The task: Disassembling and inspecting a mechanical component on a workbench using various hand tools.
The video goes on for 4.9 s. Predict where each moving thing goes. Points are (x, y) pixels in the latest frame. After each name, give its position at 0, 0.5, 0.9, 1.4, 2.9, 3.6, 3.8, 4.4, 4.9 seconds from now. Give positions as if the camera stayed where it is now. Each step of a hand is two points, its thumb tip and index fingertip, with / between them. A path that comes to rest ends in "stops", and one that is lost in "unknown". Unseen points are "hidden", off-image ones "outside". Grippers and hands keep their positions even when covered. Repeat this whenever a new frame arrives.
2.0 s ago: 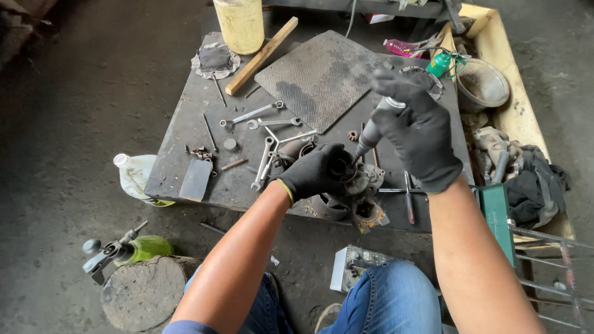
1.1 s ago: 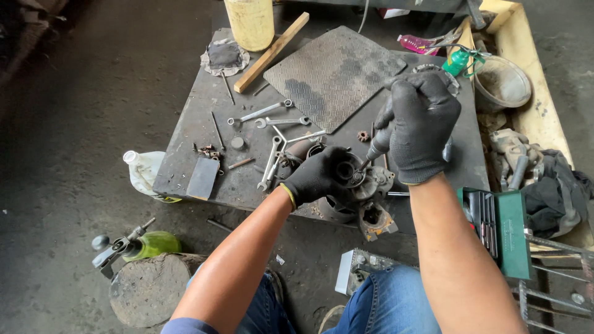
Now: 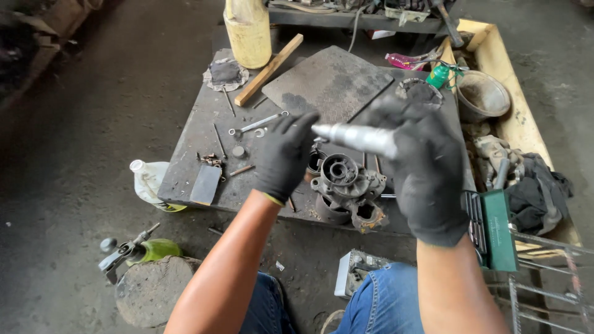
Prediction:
silver impact screwdriver: (362, 139) (296, 181) (250, 169) (250, 174) (250, 182) stops
left hand: (314, 133)/(321, 116) (314, 156)/(301, 134) (262, 170)/(259, 176) (262, 175)/(257, 175) (334, 160)/(335, 153) stops
right hand: (389, 126)/(382, 125) (282, 197)/(287, 194) (277, 249)/(280, 247) (283, 257)/(291, 247) (365, 173)/(366, 177) (365, 213)/(363, 206) (361, 213)/(361, 208) (364, 215)/(364, 209) (358, 217)/(359, 211)

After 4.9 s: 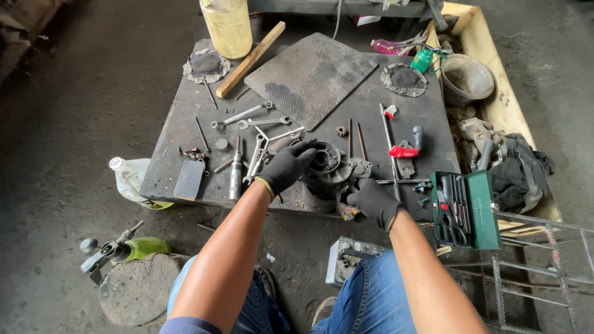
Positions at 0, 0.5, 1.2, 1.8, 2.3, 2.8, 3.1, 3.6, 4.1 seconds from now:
cylindrical starter solenoid: (282, 148) (282, 148) (282, 148) (282, 148) (282, 148) (282, 148) (282, 148) (275, 141) (261, 139)
left hand: (316, 151)/(318, 142) (319, 151)/(320, 141) (238, 123)/(235, 130) (270, 145)/(269, 144) (267, 143)/(266, 146) (276, 144)/(274, 149) (279, 142)/(275, 148) (285, 146)/(270, 148) (271, 157)/(269, 149)
right hand: (344, 202)/(346, 196) (349, 198)/(351, 192) (373, 184)/(378, 169) (383, 166)/(380, 172) (380, 167)/(379, 174) (382, 168)/(380, 173) (383, 168)/(381, 173) (384, 168)/(381, 173) (381, 172)/(379, 176)

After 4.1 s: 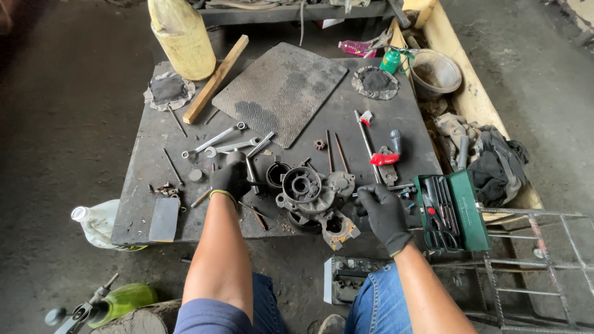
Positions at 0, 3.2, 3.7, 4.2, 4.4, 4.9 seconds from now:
cast metal starter motor housing: (315, 199) (308, 227) (307, 223) (309, 210) (317, 218) (317, 218)
cylindrical starter solenoid: (235, 162) (284, 158) (273, 144) (253, 149) (283, 163) (304, 182)
left hand: (248, 181)/(245, 172) (283, 174)/(295, 156) (278, 155)/(272, 161) (262, 158)/(249, 161) (281, 182)/(272, 171) (297, 191)/(296, 181)
right hand: (361, 188)/(360, 192) (297, 260)/(301, 250) (303, 254)/(302, 236) (337, 201)/(341, 198) (363, 181)/(367, 178) (360, 194)/(371, 180)

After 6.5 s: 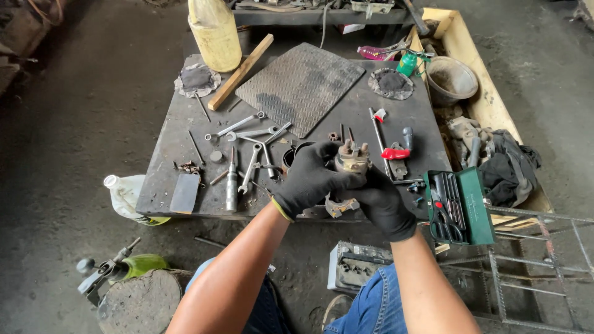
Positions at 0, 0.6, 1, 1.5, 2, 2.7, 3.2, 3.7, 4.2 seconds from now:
cast metal starter motor housing: (336, 199) (336, 199) (311, 169) (309, 174) (305, 181) (306, 180) (306, 179) (309, 179) (315, 180)
cylindrical starter solenoid: (351, 164) (359, 166) (353, 178) (352, 184) (347, 185) (345, 190) (348, 195) (345, 199) (349, 193)
left hand: (369, 180)/(357, 151) (324, 147)/(322, 134) (311, 159)/(312, 140) (319, 163)/(317, 144) (320, 160)/(313, 143) (328, 176)/(320, 146) (326, 161)/(326, 143) (316, 151)/(316, 145) (307, 151)/(312, 145)
right hand: (343, 188)/(342, 157) (337, 178)/(359, 153) (340, 191)/(355, 165) (338, 201)/(359, 171) (331, 189)/(352, 164) (331, 178)/(339, 173) (344, 185)/(351, 175) (332, 193)/(340, 183) (334, 192)/(350, 170)

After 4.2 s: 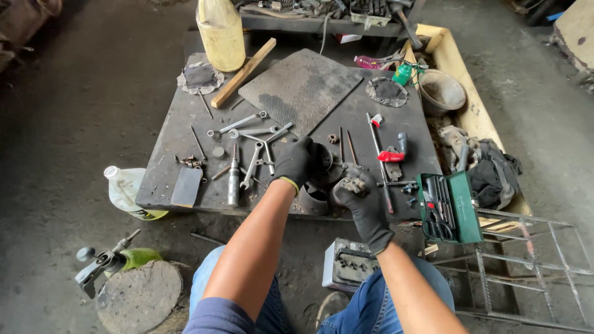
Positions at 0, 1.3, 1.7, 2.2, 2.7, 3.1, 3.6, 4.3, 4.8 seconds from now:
cast metal starter motor housing: (327, 169) (321, 165) (339, 184) (338, 165) (336, 164) (339, 166) (342, 164) (338, 166) (337, 167)
cylindrical starter solenoid: (350, 189) (351, 185) (338, 164) (318, 134) (316, 139) (325, 139) (320, 138) (315, 141) (320, 139)
left hand: (309, 151)/(313, 145) (358, 205)/(361, 174) (349, 183)/(348, 161) (324, 129)/(322, 133) (323, 132)/(315, 135) (330, 127)/(317, 133) (323, 128)/(313, 133) (319, 127)/(309, 135) (323, 126)/(316, 135)
right hand: (335, 188)/(350, 168) (361, 180)/(348, 178) (328, 181)/(328, 181) (334, 158)/(348, 146) (330, 174)/(340, 144) (337, 167)/(343, 136) (418, 146)/(422, 141) (342, 178)/(347, 169) (349, 141)/(343, 146)

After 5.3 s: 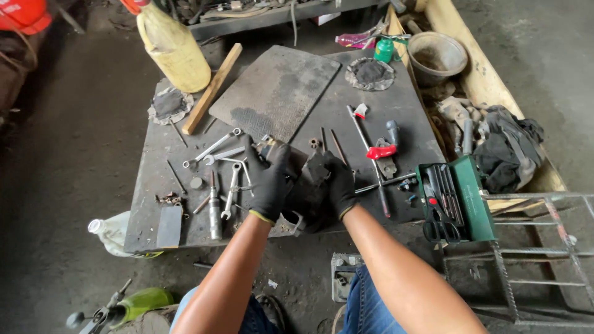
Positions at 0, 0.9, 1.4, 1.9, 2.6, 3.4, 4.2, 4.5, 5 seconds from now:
cast metal starter motor housing: (309, 186) (271, 189) (211, 167) (221, 167) (279, 188) (311, 202) (303, 194) (299, 199) (303, 191)
cylindrical starter solenoid: (282, 157) (241, 164) (171, 167) (178, 158) (229, 161) (281, 170) (272, 173) (278, 171) (281, 167)
small dark screw: hidden hidden (309, 167) (312, 153) (316, 125) (321, 189) hidden hidden hidden
left hand: (285, 147)/(248, 136) (231, 155)/(228, 150) (150, 155)/(167, 148) (167, 143)/(172, 143) (232, 143)/(217, 149) (298, 151)/(286, 156) (260, 157)/(262, 157) (266, 163)/(256, 156) (269, 158)/(259, 160)
right hand: (322, 158)/(325, 160) (294, 142)/(281, 139) (347, 151)/(351, 148) (297, 162)/(298, 159) (322, 133)/(323, 129) (325, 189)/(323, 182) (316, 197)/(315, 192) (306, 204)/(310, 201) (311, 197)/(319, 189)

